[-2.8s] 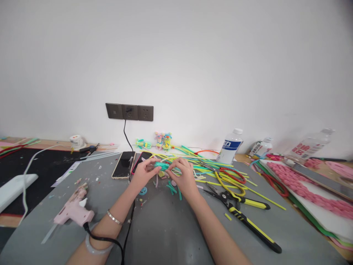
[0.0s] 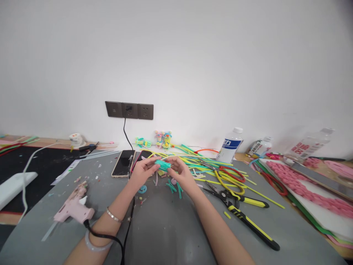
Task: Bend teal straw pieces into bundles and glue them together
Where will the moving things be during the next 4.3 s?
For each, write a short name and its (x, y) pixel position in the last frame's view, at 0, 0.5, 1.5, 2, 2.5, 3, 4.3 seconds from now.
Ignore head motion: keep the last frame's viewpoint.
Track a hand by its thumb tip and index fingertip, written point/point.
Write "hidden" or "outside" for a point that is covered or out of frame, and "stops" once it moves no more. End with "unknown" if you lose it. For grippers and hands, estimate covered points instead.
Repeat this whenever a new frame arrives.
left hand: (161, 165)/(161, 158) (163, 170)/(162, 158) (161, 165)/(163, 158) (162, 165)/(164, 159) (162, 165)/(165, 159) (161, 165)/(165, 159) (167, 174)/(170, 167)

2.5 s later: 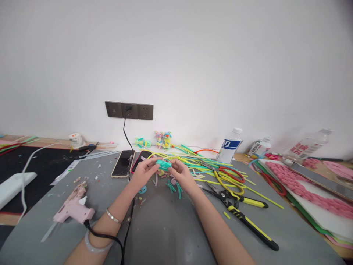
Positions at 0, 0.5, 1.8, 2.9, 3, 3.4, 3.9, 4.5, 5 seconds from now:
left hand: (161, 165)/(165, 159) (161, 165)/(165, 159) (167, 175)/(169, 167) (167, 174)/(166, 168) (167, 174)/(166, 167) (167, 175)/(168, 169) (166, 175)/(168, 168) (166, 177)/(168, 170) (164, 171)/(165, 165)
right hand: (167, 167)/(169, 167) (167, 167)/(169, 166) (165, 169)/(164, 168) (163, 171)/(169, 169) (164, 171)/(168, 169) (165, 170)/(169, 172) (165, 169)/(170, 161) (164, 171)/(168, 155) (170, 165)/(173, 152)

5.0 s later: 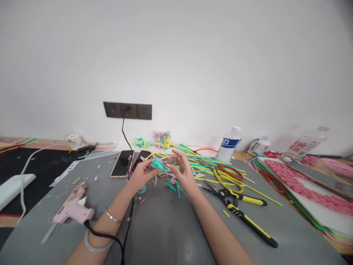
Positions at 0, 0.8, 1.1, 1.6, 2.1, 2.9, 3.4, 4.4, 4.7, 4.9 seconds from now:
teal straw bundle: (159, 165) (160, 169) (160, 169) (162, 168) (162, 166) (162, 165) (160, 167) (158, 161) (156, 159) (159, 163)
left hand: (163, 170)/(164, 165) (165, 177)/(165, 170) (163, 174)/(163, 166) (164, 174)/(164, 164) (162, 172)/(164, 163) (163, 172)/(163, 162) (165, 172)/(162, 164) (159, 165)/(158, 159) (157, 162)/(156, 156) (161, 167)/(160, 160)
right hand: (169, 165)/(171, 151) (163, 172)/(166, 152) (170, 166)/(169, 150) (176, 159)/(173, 164) (165, 170)/(164, 162) (165, 169)/(167, 158) (163, 172)/(164, 160) (186, 157)/(184, 159) (180, 167)/(177, 170) (177, 171)/(183, 178)

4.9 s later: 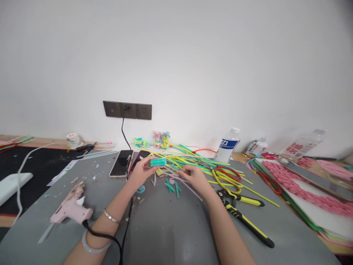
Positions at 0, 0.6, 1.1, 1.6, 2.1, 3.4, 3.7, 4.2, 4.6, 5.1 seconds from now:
teal straw bundle: (158, 163) (166, 176) (170, 195) (163, 202) stops
short teal straw piece: (177, 189) (178, 180) (179, 173) (174, 174) (168, 178) (181, 166) (177, 171) (178, 171) (179, 177) (183, 173)
left hand: (160, 167)/(159, 160) (166, 180)/(167, 173) (169, 200)/(171, 189) (166, 175)/(164, 173) (167, 176)/(165, 180) (151, 161)/(150, 162) (157, 166)/(155, 163) (155, 161)/(148, 171) (151, 161)/(151, 167) (150, 160)/(154, 167)
right hand: (176, 171)/(182, 178) (180, 174)/(181, 175) (177, 167)/(176, 165) (172, 171)/(169, 171) (168, 176)/(164, 175) (179, 168)/(178, 167) (171, 170)/(169, 170) (172, 169)/(170, 171) (169, 173)/(169, 180) (175, 167)/(171, 172)

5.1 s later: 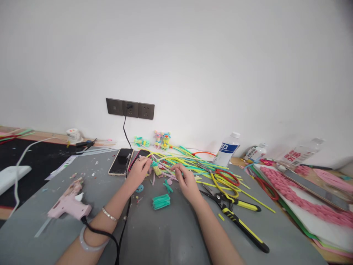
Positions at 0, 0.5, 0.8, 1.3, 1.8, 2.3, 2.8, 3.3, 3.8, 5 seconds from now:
teal straw bundle: (161, 202) (161, 202) (161, 202) (161, 202) (161, 202) (161, 202) (161, 202) (161, 201) (162, 199) (163, 171)
short teal straw piece: (183, 174) (173, 185) (179, 179) (176, 180) (176, 183) (176, 184) (178, 182) (174, 186) hidden hidden
left hand: (151, 159)/(153, 166) (153, 162)/(154, 160) (163, 172)/(163, 173) (167, 181)/(165, 183) (165, 190)/(159, 191) (165, 189)/(158, 192) (157, 163)/(150, 162) (155, 159)/(150, 163) (154, 159)/(149, 161) (163, 172)/(163, 167)
right hand: (175, 168)/(170, 172) (162, 182)/(160, 185) (165, 177)/(166, 180) (164, 180)/(171, 183) (159, 187)/(170, 186) (158, 190)/(166, 184) (162, 192)/(166, 188) (159, 206)/(162, 189) (162, 208)/(163, 196) (180, 166)/(173, 172)

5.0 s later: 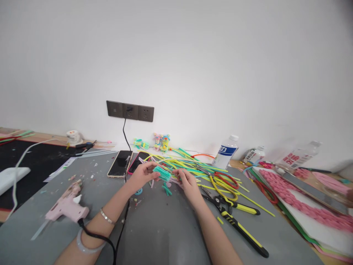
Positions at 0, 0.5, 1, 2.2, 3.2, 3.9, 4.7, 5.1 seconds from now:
teal straw bundle: (162, 174) (163, 172) (158, 163) (162, 172) (164, 179) (162, 179) stops
short teal straw piece: hidden (174, 173) (175, 168) (180, 168) hidden hidden hidden hidden
left hand: (162, 174)/(162, 170) (163, 178)/(162, 169) (155, 162)/(155, 162) (163, 178)/(162, 169) (166, 182)/(167, 174) (166, 179)/(165, 174) (165, 174)/(164, 171) (162, 171)/(163, 172)
right hand: (179, 169)/(172, 174) (177, 170)/(177, 173) (178, 171)/(177, 168) (178, 171)/(179, 174) (171, 175)/(172, 176) (170, 179)/(163, 178) (169, 178)/(164, 177) (167, 180)/(162, 176)

